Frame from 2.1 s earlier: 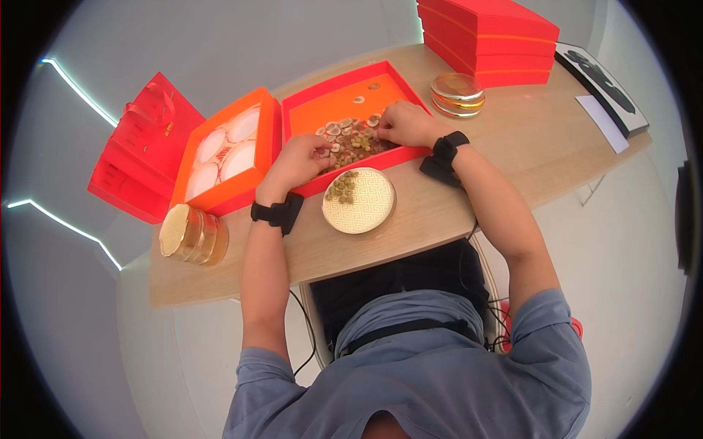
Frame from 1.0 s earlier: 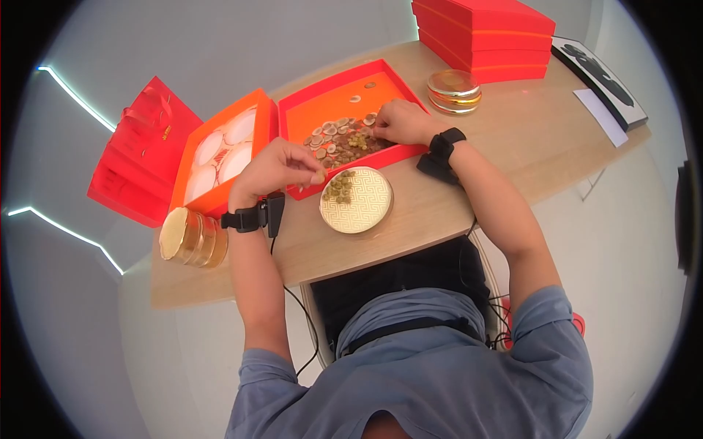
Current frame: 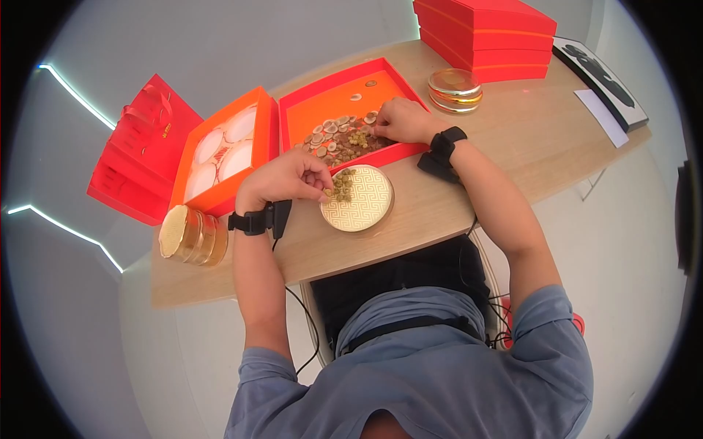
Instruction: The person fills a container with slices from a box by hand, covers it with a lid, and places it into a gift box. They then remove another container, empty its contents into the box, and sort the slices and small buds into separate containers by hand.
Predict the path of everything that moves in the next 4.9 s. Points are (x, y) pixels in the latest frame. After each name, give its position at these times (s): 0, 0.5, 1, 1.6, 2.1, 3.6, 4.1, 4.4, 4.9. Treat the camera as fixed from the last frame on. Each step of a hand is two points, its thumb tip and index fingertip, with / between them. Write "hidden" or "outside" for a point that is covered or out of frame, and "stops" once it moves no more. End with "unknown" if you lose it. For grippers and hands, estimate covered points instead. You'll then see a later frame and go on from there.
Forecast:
left hand: (326, 201)/(327, 192) (326, 200)/(327, 190) (325, 188)/(318, 178) (341, 164)/(336, 144) (346, 152)/(353, 132) (347, 178)/(351, 169) (338, 151)/(339, 143) (345, 157)/(352, 145) (335, 152)/(344, 142)
right hand: (372, 132)/(387, 132) (372, 131)/(387, 132) (373, 132)/(388, 132) (378, 123)/(373, 120) (368, 133)/(350, 132) (356, 143)/(349, 142) (363, 141)/(345, 140) (370, 137)/(348, 139) (369, 136)/(351, 137)

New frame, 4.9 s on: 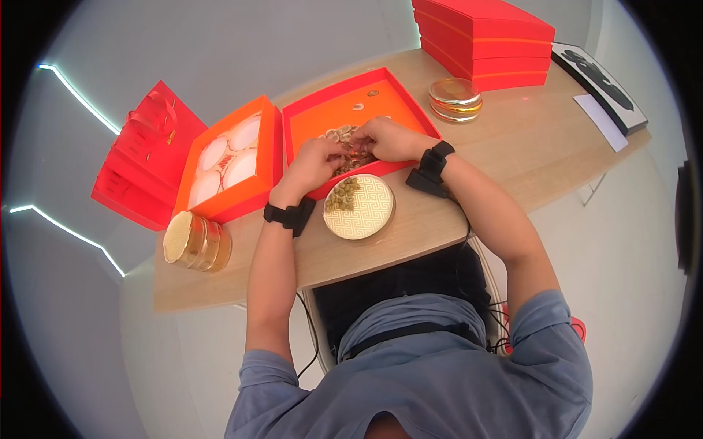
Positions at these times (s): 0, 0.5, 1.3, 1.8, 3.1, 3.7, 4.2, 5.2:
left hand: (338, 161)/(346, 152) (333, 162)/(339, 155) (362, 174)/(367, 167) (364, 175)/(370, 168) (362, 183)/(367, 175) (362, 182)/(370, 174) (361, 175)/(367, 169) (365, 182)/(374, 172)

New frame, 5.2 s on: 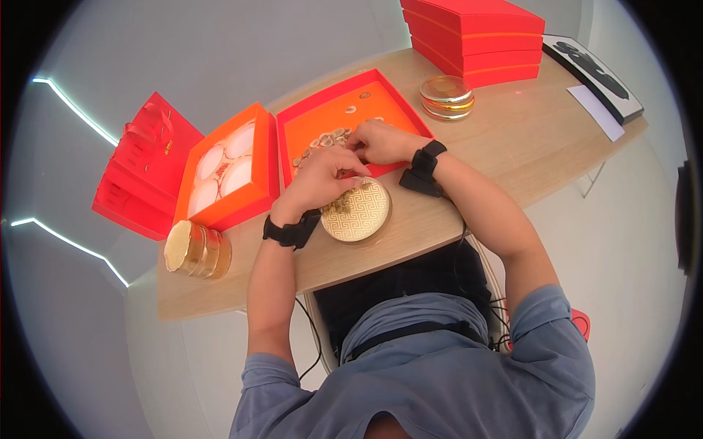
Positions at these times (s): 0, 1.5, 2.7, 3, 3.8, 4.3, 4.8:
left hand: (358, 185)/(367, 174) (339, 162)/(343, 158) (308, 174)/(314, 164) (302, 171)/(305, 163) (303, 177)/(301, 165) (302, 169)/(300, 166) (298, 164)/(305, 154)
right hand: (358, 157)/(353, 156) (361, 152)/(352, 152) (362, 142)/(355, 142) stops

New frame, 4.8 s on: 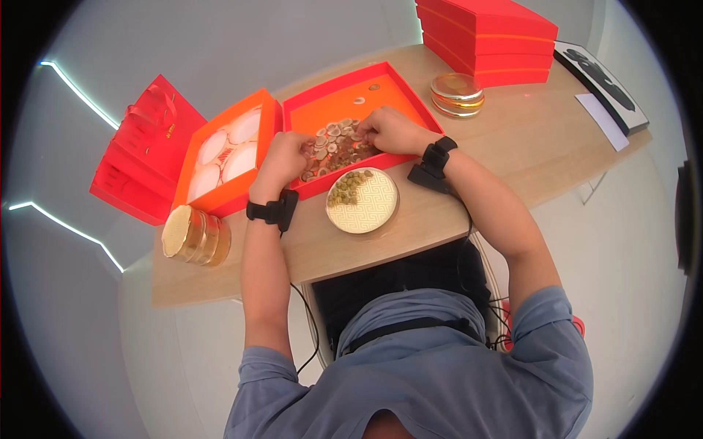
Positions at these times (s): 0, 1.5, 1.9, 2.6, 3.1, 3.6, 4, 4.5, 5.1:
small green bud: hidden (349, 167) (358, 183) hidden hidden hidden hidden hidden hidden
left hand: (305, 152)/(312, 143) (342, 170)/(346, 165) (354, 188)/(358, 180) (355, 189)/(365, 182) (330, 154)/(334, 144) (336, 161)/(342, 151) (335, 156)/(338, 151) (323, 157)/(330, 154) (354, 184)/(363, 180)
right hand: (370, 136)/(362, 135) (363, 148)/(360, 145) stops

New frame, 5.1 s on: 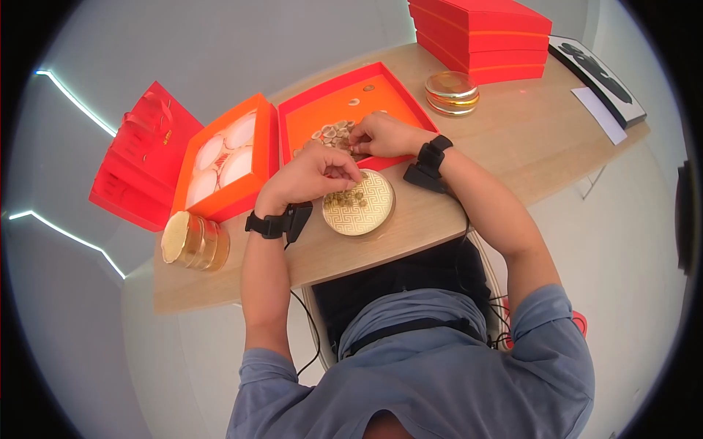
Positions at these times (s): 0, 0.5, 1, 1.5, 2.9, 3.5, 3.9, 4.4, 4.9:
small green bud: hidden hidden hidden hidden (361, 168) (364, 171) (364, 184) hidden hidden
left hand: (349, 186)/(358, 181) (349, 187)/(358, 179) (350, 177)/(355, 168) (344, 160)/(348, 147) (361, 172)/(362, 166) (362, 178)/(364, 172) (360, 192)/(365, 182) (344, 237)/(393, 184) (344, 240)/(378, 167)

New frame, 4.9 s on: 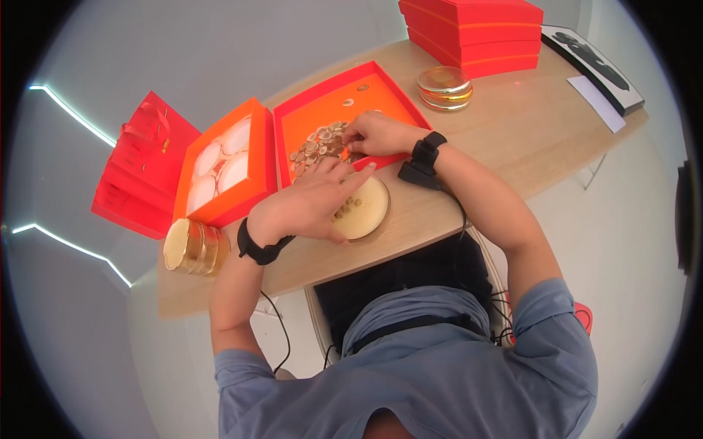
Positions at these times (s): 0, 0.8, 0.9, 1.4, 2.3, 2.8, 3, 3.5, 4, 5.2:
left hand: (340, 240)/(371, 167) (380, 216)/(318, 168) (382, 210)/(315, 169) (308, 158)/(299, 162) (319, 171)/(323, 159) (316, 170)/(320, 162) (314, 170)/(319, 161) (318, 170)/(316, 167) (321, 164)/(320, 163) (323, 156)/(321, 161)
right hand: (352, 148)/(350, 145) (352, 148)/(350, 146) (355, 144)/(349, 143) (373, 128)/(377, 128) (360, 146)/(346, 141) (352, 149)/(350, 146) (353, 150)/(351, 147) (352, 151)/(351, 148) (349, 149)/(350, 145) (354, 193)/(344, 187)

